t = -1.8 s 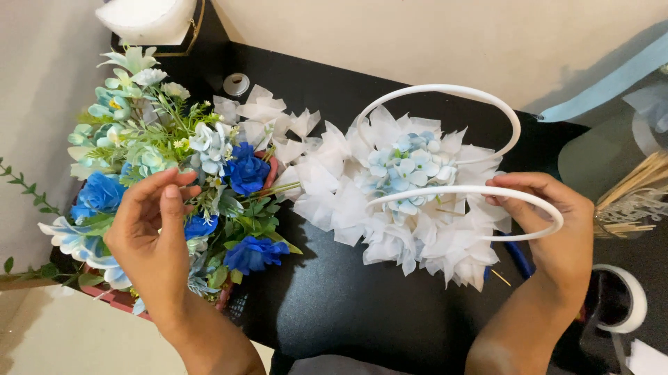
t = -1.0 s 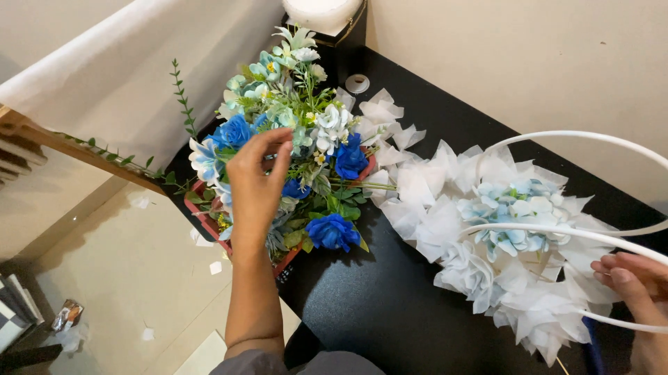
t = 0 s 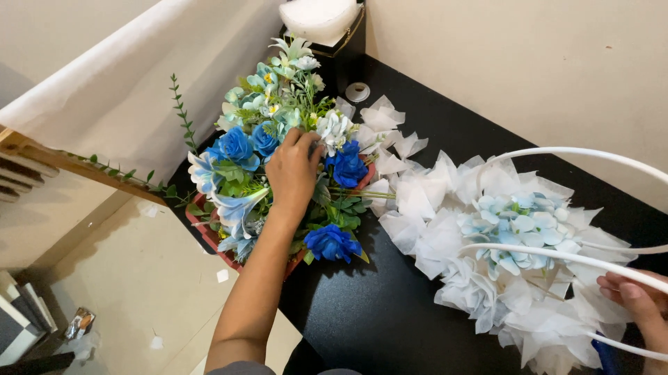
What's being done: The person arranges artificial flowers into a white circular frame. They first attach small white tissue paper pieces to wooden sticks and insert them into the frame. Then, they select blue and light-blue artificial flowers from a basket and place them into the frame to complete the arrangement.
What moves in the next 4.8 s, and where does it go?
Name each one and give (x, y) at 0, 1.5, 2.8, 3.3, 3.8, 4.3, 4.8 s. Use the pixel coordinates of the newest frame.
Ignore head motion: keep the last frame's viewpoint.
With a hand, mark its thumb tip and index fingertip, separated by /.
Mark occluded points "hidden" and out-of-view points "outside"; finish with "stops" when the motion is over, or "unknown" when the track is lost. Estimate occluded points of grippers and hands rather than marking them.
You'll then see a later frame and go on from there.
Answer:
pale blue hydrangea sprig: (333, 130) (335, 145) (577, 199) outside hidden hidden hidden
left hand: (321, 145)/(317, 139) (319, 166)/(316, 165) (549, 200)/(550, 190) (600, 206)/(614, 187) (530, 215)/(544, 216) (522, 213)/(535, 214) (513, 202)/(519, 201)
right hand: (625, 281)/(620, 267) (641, 292)/(654, 307) (548, 252)/(556, 222) (567, 243)/(561, 230) unknown

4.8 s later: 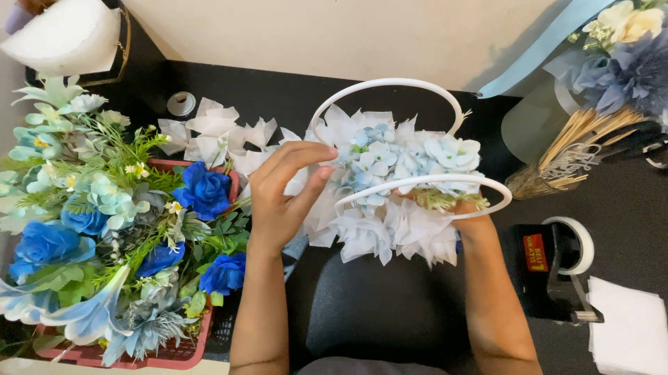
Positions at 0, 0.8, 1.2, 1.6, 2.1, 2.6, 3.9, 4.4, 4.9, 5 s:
left hand: (332, 163)/(337, 159) (409, 271)/(424, 250) (410, 274)/(419, 249) (410, 263)/(404, 258) (325, 202)/(356, 168) (335, 190)/(339, 190) (351, 172)/(357, 167) (357, 172)/(364, 166) stops

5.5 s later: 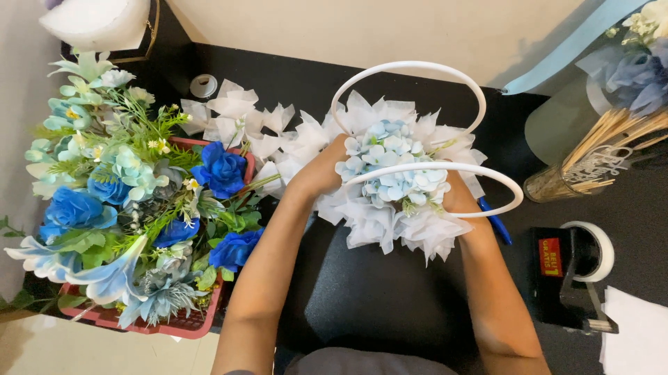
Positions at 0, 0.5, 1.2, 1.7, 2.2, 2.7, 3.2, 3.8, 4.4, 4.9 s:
pale blue hydrangea sprig: (403, 172) (404, 168) (408, 171) (411, 173) (409, 177) (417, 180) stops
left hand: (372, 161)/(374, 167) (374, 157)/(378, 163) (348, 190)/(348, 178) (401, 217)/(411, 216) (376, 216)/(383, 215) (341, 208)/(340, 201) (370, 223)/(364, 219) (338, 212)/(329, 192) (335, 204)/(332, 182) (328, 225)/(341, 210)

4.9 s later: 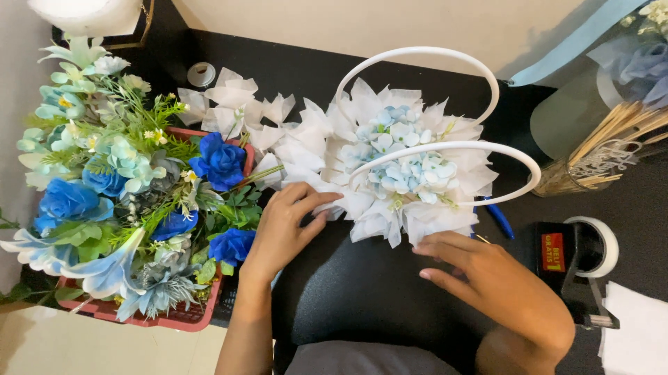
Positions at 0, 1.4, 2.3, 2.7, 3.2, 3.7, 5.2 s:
pale blue hydrangea sprig: (416, 166) (416, 166) (425, 167) (422, 167) (409, 164) (406, 160) (404, 153)
left hand: (326, 212)/(339, 196) (356, 222)/(355, 223) (353, 232)/(355, 228) (352, 231)/(353, 229) (350, 227)/(351, 226) stops
right hand: (424, 275)/(413, 257) (403, 274)/(394, 231) (435, 188)/(429, 183) (412, 182)/(411, 167) (407, 174)/(412, 182) (409, 172)/(414, 179) (421, 185)/(424, 185)

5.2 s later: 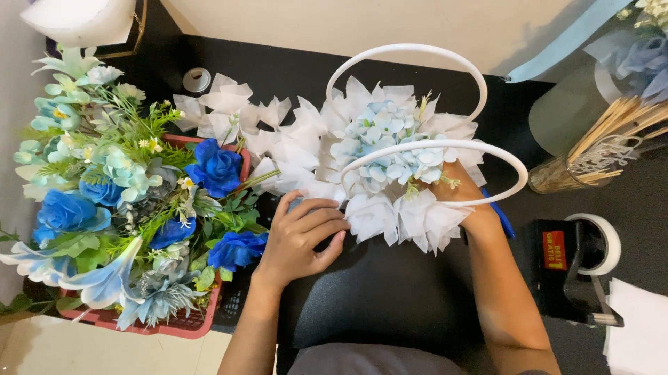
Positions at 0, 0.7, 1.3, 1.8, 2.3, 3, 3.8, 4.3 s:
pale blue hydrangea sprig: (402, 154) (401, 163) (407, 162) (408, 167) (413, 168) (408, 168) (406, 174) (406, 174)
left hand: (347, 231)/(346, 231) (347, 232)/(346, 231) (345, 234)/(346, 232) (395, 236)/(402, 222) (411, 205)/(420, 194) (403, 201)/(410, 191) (372, 214)/(364, 197) (386, 234)/(387, 210)
right hand: (420, 186)/(423, 185) (414, 177)/(417, 174) (434, 175)/(431, 163) (479, 234)/(466, 220) (558, 170)/(481, 176) (514, 157)/(452, 184) (551, 150)/(515, 156) (446, 255)/(428, 230)

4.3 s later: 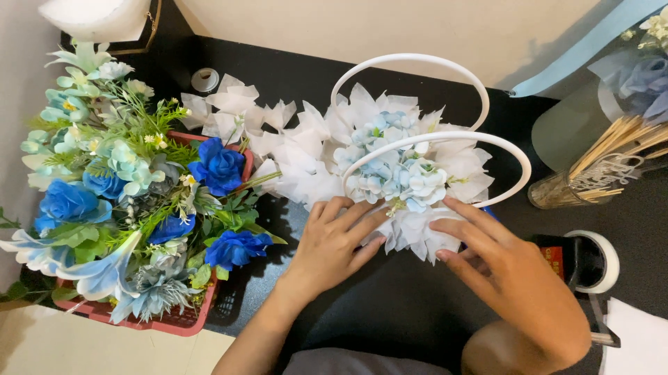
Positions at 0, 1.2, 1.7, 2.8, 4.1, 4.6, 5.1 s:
large royal blue rose: (236, 250) (236, 250) (236, 250) (221, 255) (233, 216) (251, 203) (256, 202)
left hand: (383, 236)/(385, 213) (282, 223)/(288, 216) (128, 220)/(137, 212) outside (169, 243)/(170, 214) (226, 204)/(228, 198) (222, 196)/(226, 194)
right hand: (442, 260)/(425, 234) (476, 265)/(464, 261) (453, 266)/(441, 260) (238, 259)/(223, 227) (237, 205)/(237, 190) (285, 184)/(262, 177) (266, 210)/(261, 198)

